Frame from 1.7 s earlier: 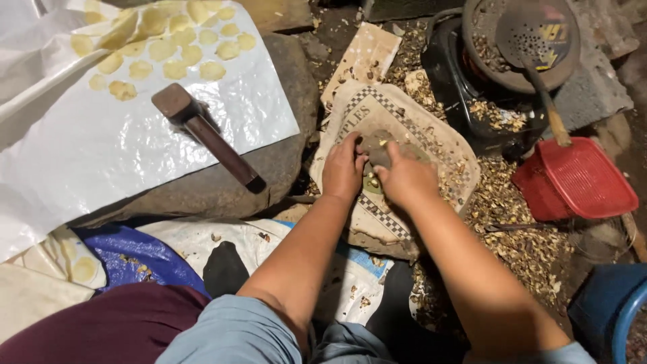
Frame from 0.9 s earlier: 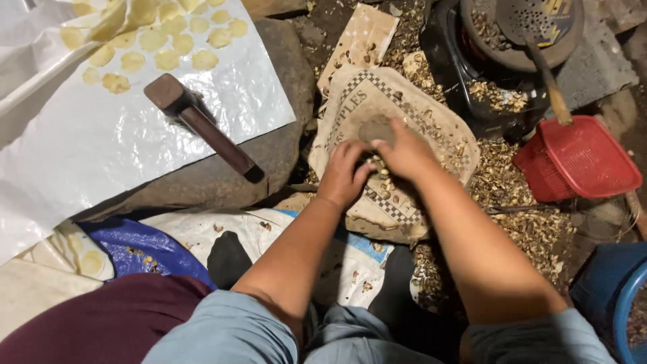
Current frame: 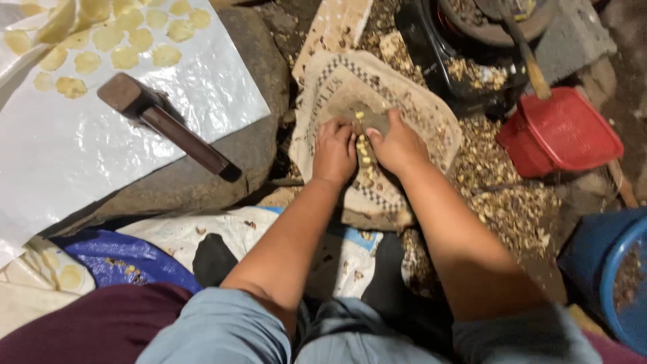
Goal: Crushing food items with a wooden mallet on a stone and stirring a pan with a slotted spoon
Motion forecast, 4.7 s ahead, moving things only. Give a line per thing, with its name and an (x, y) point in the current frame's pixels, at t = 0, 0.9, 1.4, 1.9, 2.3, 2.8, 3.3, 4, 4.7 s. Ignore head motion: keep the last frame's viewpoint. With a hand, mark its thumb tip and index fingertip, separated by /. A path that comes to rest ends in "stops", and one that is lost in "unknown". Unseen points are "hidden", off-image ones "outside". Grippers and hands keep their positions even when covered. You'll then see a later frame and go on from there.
round grey stone: (375, 126) (414, 139) (387, 128) (402, 138) (395, 133) hidden hidden (427, 144) (427, 144)
left hand: (358, 140)/(357, 140) (380, 135)/(389, 126) (359, 146)/(360, 119) (352, 145)/(357, 121) (334, 143)/(343, 125) (351, 142)/(363, 129) (358, 156)/(364, 142) (352, 195)/(361, 185) (352, 153)/(358, 142)
right hand: (374, 134)/(390, 120) (407, 144)/(422, 132) (387, 140)/(392, 113) (396, 147)/(412, 124) (393, 141)/(394, 140) (404, 132)/(414, 128) (417, 149)/(415, 145) (388, 160)/(393, 158) (386, 151)/(387, 147)

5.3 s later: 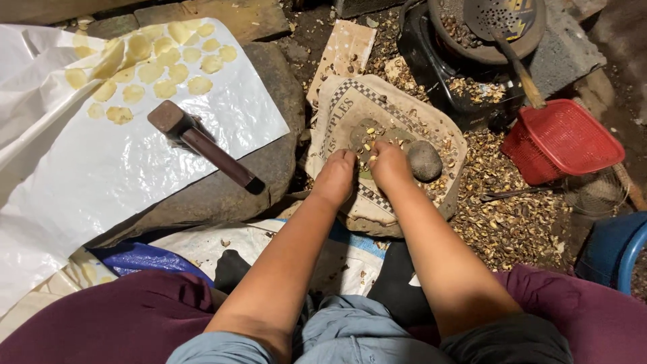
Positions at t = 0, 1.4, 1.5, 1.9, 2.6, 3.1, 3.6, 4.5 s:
wooden mallet: (197, 140) (197, 140) (197, 140) (197, 140) (197, 140) (197, 140) (193, 123) (174, 76)
handful of peeled yellow kernels: (369, 154) (355, 164) (354, 160) (349, 147) (289, 184) (193, 163) hidden hidden
left hand: (347, 167)/(352, 159) (354, 164)/(355, 159) (355, 165)/(356, 160) (347, 151)/(351, 146) (284, 164)/(291, 168) (177, 148)/(184, 134) (157, 124)/(159, 116) (162, 127)/(162, 123)
right hand: (371, 164)/(374, 158) (369, 158)/(368, 159) (368, 160)/(368, 161) (378, 160)/(376, 161) (291, 187)/(278, 180) (247, 166)/(248, 162) (201, 138)/(223, 131) (186, 97)/(211, 92)

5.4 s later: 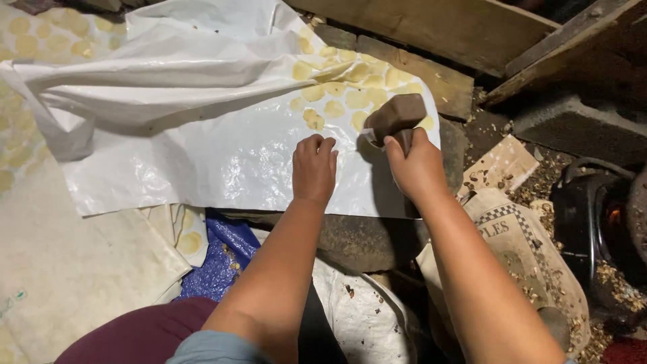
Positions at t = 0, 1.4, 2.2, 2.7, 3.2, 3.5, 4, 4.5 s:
wooden mallet: (399, 131) (369, 152) (358, 159) (370, 159) (423, 81) (362, 118) (398, 102) (373, 113)
left hand: (337, 152)/(334, 144) (324, 145)/(321, 147) (328, 137)/(321, 140) (312, 153)/(312, 149) (340, 136)/(335, 131) (323, 134)/(328, 127) (332, 128)/(330, 107) (333, 161)/(330, 147)
right hand: (383, 144)/(402, 148) (370, 165)/(386, 162) (354, 168)/(375, 162) (363, 173)/(384, 168) (390, 101)/(405, 112) (351, 136)/(371, 137) (377, 117)/(385, 127) (359, 125)/(380, 121)

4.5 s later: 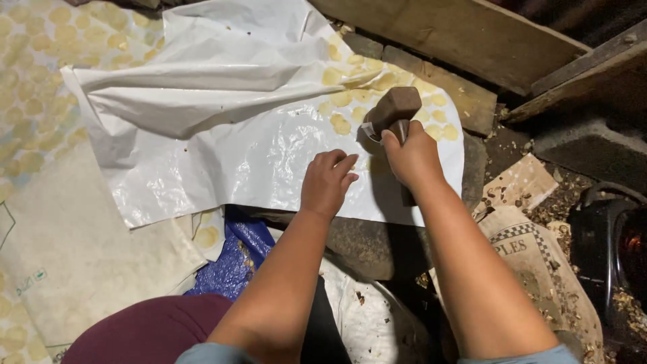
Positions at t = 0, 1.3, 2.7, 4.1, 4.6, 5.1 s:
wooden mallet: (397, 129) (446, 116) (366, 186) (392, 183) stops
left hand: (355, 173)/(352, 159) (348, 149)/(345, 133) (317, 171)/(326, 154) (515, 337)/(517, 326) (529, 334)/(528, 322) (524, 333)/(525, 321)
right hand: (382, 139)/(402, 136) (411, 131)/(424, 128) (364, 201)/(384, 188) outside outside outside

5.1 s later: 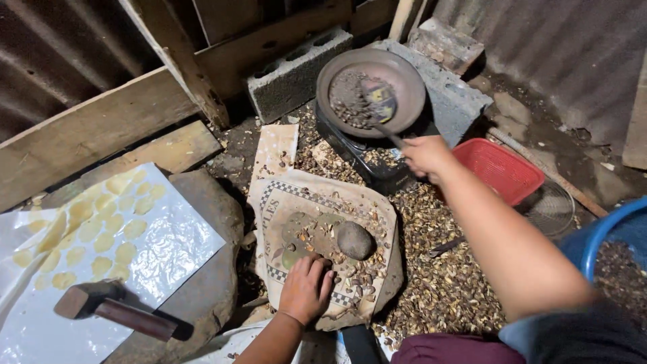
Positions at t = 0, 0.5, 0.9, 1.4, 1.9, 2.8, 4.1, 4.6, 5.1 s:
slotted metal spoon with wooden handle: (382, 128) (403, 91) (372, 124) (390, 104) (392, 88) (390, 116) (387, 111) (378, 113) (384, 114)
scoop of roasted brown nuts: hidden hidden hidden hidden hidden (348, 99) (368, 97) (367, 89) (375, 93)
right hand: (406, 152)/(402, 146) (428, 137)/(428, 121) (397, 148)/(393, 141) (418, 146)/(417, 129) (420, 134)/(419, 115) (413, 146)/(410, 142) (414, 149)/(420, 143) (411, 150)/(415, 145) (415, 155)/(420, 149)

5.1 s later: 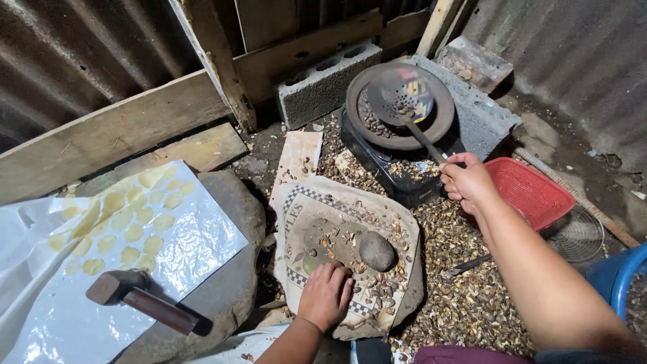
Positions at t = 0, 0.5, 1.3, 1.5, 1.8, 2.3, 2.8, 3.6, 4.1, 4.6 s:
round grey stone: (376, 251) (376, 251) (376, 251) (376, 251) (376, 251) (376, 251) (378, 237) (351, 240) (344, 255) (337, 239)
slotted metal spoon with wooden handle: (412, 127) (416, 131) (403, 135) (396, 144) (382, 209) (408, 127) (408, 138) stops
scoop of roasted brown nuts: (403, 106) (403, 112) (385, 116) (369, 127) (338, 222) (321, 226) hidden hidden hidden hidden
left hand: (350, 281)/(346, 273) (350, 281)/(346, 274) (324, 235)/(309, 216) (344, 246)/(314, 217) (352, 249)/(314, 215) (335, 253)/(332, 239) (336, 255)/(336, 231) (332, 252)/(330, 247) (337, 254)/(331, 249) (325, 257)/(322, 250)
right hand: (444, 169)/(449, 163) (442, 170)/(446, 165) (443, 180)/(447, 170) (456, 196)/(455, 181) (463, 247)/(458, 228) (429, 161)/(440, 151) (374, 245)/(372, 224) (347, 253)/(345, 236) (342, 259)/(349, 235) (334, 240)/(343, 221)

